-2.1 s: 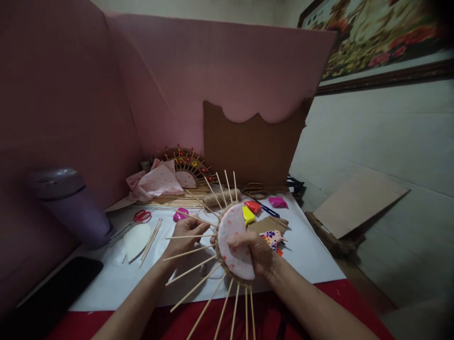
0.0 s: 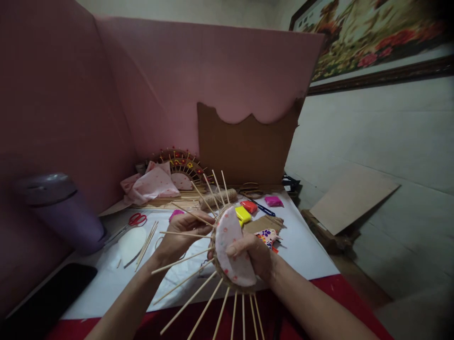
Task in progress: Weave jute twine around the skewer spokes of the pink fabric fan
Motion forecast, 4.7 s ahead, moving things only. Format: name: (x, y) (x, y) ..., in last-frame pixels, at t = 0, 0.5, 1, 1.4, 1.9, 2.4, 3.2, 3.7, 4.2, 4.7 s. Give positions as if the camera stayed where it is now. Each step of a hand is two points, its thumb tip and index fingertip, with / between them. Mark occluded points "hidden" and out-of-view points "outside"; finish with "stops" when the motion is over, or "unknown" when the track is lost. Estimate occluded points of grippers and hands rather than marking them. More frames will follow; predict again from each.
pink fabric fan with skewer spokes: (231, 248) (229, 250) (229, 251) (231, 254) (229, 257) (228, 260) (228, 268) (231, 264) stops
small jute twine ball with loose strand: (209, 225) (158, 251) (159, 249) (157, 250) (181, 248) (165, 256) (161, 255) (181, 254) (184, 256) (161, 252)
left hand: (212, 228)/(212, 222) (209, 228)/(212, 226) (210, 231)/(213, 228) (207, 227)/(210, 229) (195, 217)/(193, 221) (198, 212)/(189, 221) (194, 191)/(186, 196) (202, 218)/(199, 221) (210, 231)/(212, 225) (213, 230)/(212, 227)
right hand: (230, 254)/(217, 246) (225, 254)/(217, 246) (226, 237)/(217, 233) (224, 247)/(218, 238) (222, 251)/(218, 242) (220, 255)/(216, 244) (218, 265)/(214, 249) (222, 261)/(215, 245) (223, 261)/(214, 248) (223, 257)/(215, 248)

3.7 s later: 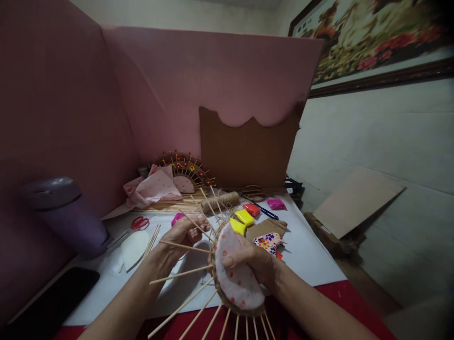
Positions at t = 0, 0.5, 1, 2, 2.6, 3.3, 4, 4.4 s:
pink fabric fan with skewer spokes: (235, 269) (235, 268) (235, 269) (236, 272) (235, 277) stops
small jute twine ball with loose strand: (184, 259) (188, 261) (165, 256) (161, 268) (160, 272) (160, 266) (163, 260) (165, 262)
left hand: (205, 222)/(202, 224) (214, 235)/(215, 228) (216, 234)/(215, 231) (214, 243)/(220, 234) (216, 245)/(219, 235) (216, 245)/(220, 237) (214, 240)/(218, 234) (214, 241)/(215, 237)
right hand: (226, 266)/(219, 250) (227, 266)/(218, 252) (227, 262)/(219, 252) (227, 255)/(218, 245) (227, 259)/(217, 251) (225, 260)/(219, 258) (223, 252)/(217, 243) (221, 255)/(216, 245)

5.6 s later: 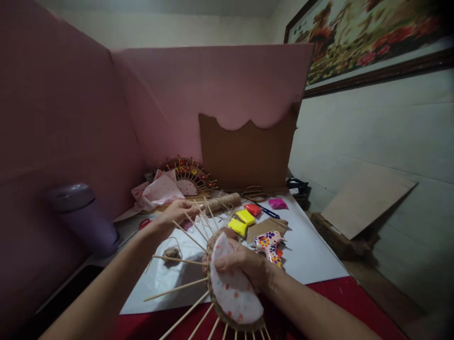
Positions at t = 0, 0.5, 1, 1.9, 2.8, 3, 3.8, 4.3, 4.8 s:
pink fabric fan with skewer spokes: (231, 281) (227, 286) (233, 288) (235, 287) (234, 279) (233, 275) (231, 270) (229, 271) (235, 264)
small jute twine ball with loose strand: (172, 256) (169, 258) (171, 255) (198, 259) (169, 251) (167, 251) stops
left hand: (205, 208)/(191, 219) (202, 205)/(194, 206) (219, 221)/(210, 222) (214, 238)/(217, 231) (217, 235)/(215, 235) (214, 235)/(215, 233) (212, 233)/(213, 232) stops
right hand: (219, 268)/(212, 256) (213, 274)/(206, 267) (222, 284)/(210, 276) (224, 278)/(215, 269) (223, 267)/(217, 258) (221, 262)/(215, 250) (218, 256)/(217, 249) (217, 250)/(215, 244) (219, 232)/(216, 227)

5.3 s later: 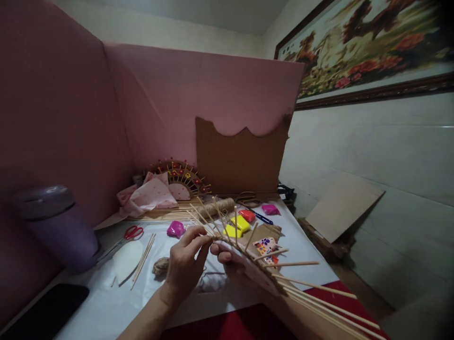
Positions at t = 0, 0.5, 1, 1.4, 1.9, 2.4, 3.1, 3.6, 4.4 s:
pink fabric fan with skewer spokes: (245, 264) (245, 253) (245, 224) (244, 217) (240, 218) (240, 220) (243, 222) (254, 215) (242, 221)
small jute twine ball with loose strand: (161, 268) (160, 268) (159, 268) (164, 266) (160, 266) (161, 267) (161, 267) (158, 266) (203, 237)
left hand: (207, 242)/(213, 242) (205, 241)/(212, 242) (211, 245)/(218, 247) (215, 244)/(211, 252) (213, 241)/(205, 248) (212, 240)/(205, 248) (210, 239)/(205, 248) (205, 236)/(202, 242) (199, 229)/(199, 230)
right hand: (226, 238)/(217, 239) (225, 240)/(215, 240) (218, 238)/(217, 239) (223, 235)/(219, 240) (219, 238)/(219, 242) (218, 241)/(217, 244) (217, 248)/(218, 246) (225, 234)/(225, 237) (225, 252)/(223, 252)

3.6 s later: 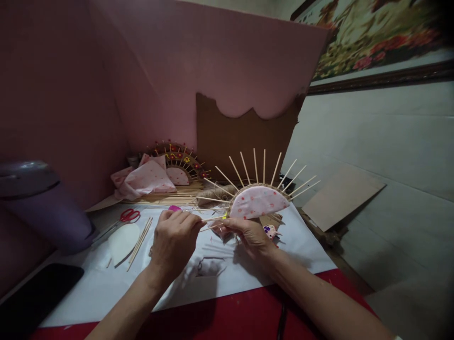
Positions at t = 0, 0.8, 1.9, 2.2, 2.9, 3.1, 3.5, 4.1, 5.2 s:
pink fabric fan with skewer spokes: (257, 202) (243, 209) (240, 213) (238, 213) (239, 215) (237, 217) (236, 215) (245, 207) (246, 206)
small jute twine ball with loose strand: (152, 251) (202, 224) (160, 250) (161, 249) (161, 251) (160, 251) (160, 250) (167, 262) (162, 252)
left hand: (203, 222)/(199, 228) (197, 215)/(197, 216) (218, 236)/(218, 240) (218, 236)/(220, 237) (220, 233)/(220, 238) (217, 234)/(217, 238) (215, 231)/(211, 236) (199, 234)/(198, 233) (186, 214)/(184, 220)
right hand: (224, 221)/(225, 224) (224, 239)/(223, 239) (227, 223)/(228, 229) (228, 220)/(229, 228) (227, 223)/(228, 228) (224, 225)/(224, 229) (221, 227)/(221, 233) (228, 219)/(229, 223) (228, 220)/(229, 227)

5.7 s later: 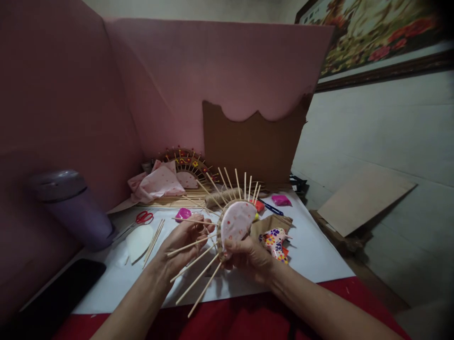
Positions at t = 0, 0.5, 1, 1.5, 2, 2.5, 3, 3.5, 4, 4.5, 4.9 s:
small jute twine ball with loose strand: (209, 230) (217, 233) (171, 248) (170, 248) (171, 248) (171, 251) (171, 250) (175, 249) (174, 249) (172, 249) (215, 225)
left hand: (208, 219)/(205, 221) (222, 235)/(221, 233) (223, 237)/(221, 239) (222, 235)/(220, 236) (221, 235)/(220, 234) (224, 237)/(225, 231) (223, 236)/(220, 237) (222, 235)/(220, 236) (222, 234)/(220, 235) (219, 232)/(218, 233) (215, 223)/(215, 229)
right hand: (225, 242)/(223, 248) (230, 234)/(224, 238) (227, 240)/(223, 246) (227, 241)/(226, 240) (226, 238)/(227, 239) (235, 221)/(235, 225) (231, 224)/(228, 228) (232, 223)/(227, 229) (231, 225)/(227, 227) stops

